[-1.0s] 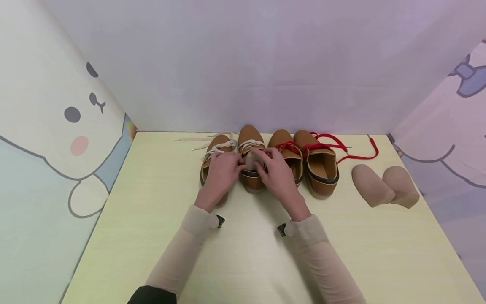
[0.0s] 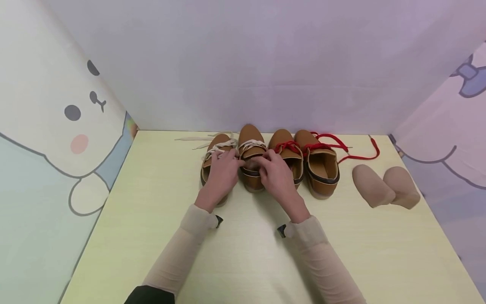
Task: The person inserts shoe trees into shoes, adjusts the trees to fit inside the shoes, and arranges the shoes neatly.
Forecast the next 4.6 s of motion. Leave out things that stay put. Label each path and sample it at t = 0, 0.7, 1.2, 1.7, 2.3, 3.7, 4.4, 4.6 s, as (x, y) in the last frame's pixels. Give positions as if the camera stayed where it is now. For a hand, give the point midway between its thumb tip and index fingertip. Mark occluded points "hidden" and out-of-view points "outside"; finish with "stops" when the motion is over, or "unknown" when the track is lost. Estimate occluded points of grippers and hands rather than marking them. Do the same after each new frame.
left hand: (239, 167) (241, 169) (243, 164) (243, 163) (249, 155) stops
right hand: (257, 164) (259, 167) (259, 160) (261, 159) (262, 155) (258, 153) stops

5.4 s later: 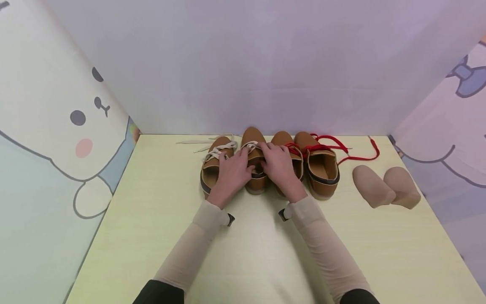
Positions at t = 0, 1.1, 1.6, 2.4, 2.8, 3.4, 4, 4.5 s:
left hand: (251, 158) (248, 154) (247, 153) (247, 155) (248, 154) (250, 153) (251, 153) (268, 150)
right hand: (259, 153) (260, 153) (260, 152) (266, 151) (265, 152) (264, 151) (265, 150) (270, 151)

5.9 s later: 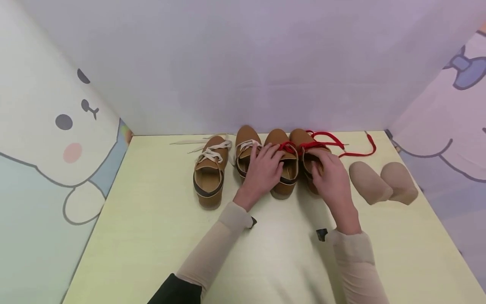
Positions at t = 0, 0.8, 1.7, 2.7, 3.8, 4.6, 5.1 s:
beige shoe tree: (369, 182) (369, 182) (366, 180) (366, 179) (349, 173) (347, 174) (334, 175)
right hand: (314, 158) (350, 164) (369, 178) (369, 184) (350, 180) (350, 181) (335, 184)

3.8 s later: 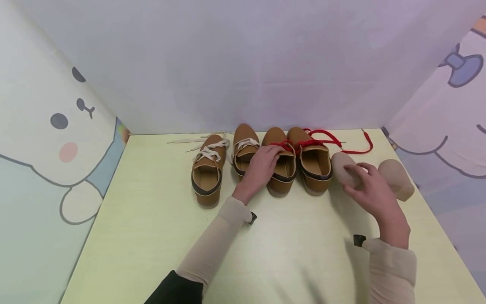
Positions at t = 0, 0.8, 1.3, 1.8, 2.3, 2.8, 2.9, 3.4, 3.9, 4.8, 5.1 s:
beige shoe tree: (346, 171) (345, 171) (332, 172) (320, 172) (307, 174) (294, 173) (292, 172) (286, 168) (284, 165) stops
right hand: (347, 178) (347, 179) (333, 181) (321, 181) (309, 183) (298, 181) (296, 181) (289, 178) (292, 166) (283, 157) (280, 156)

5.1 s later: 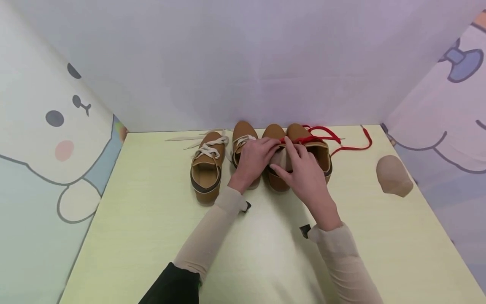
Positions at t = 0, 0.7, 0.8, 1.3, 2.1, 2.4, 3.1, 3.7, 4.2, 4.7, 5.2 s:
right hand: (280, 153) (284, 151) (286, 152) (286, 155) (284, 155) (286, 154) (284, 155) (283, 158) (286, 162) (288, 159) (291, 153)

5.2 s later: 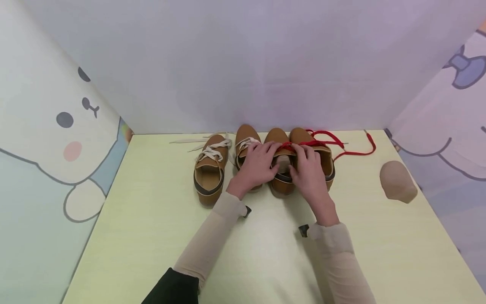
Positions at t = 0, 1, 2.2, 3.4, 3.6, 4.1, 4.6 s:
right hand: (294, 157) (289, 155) (290, 150) (278, 149) stops

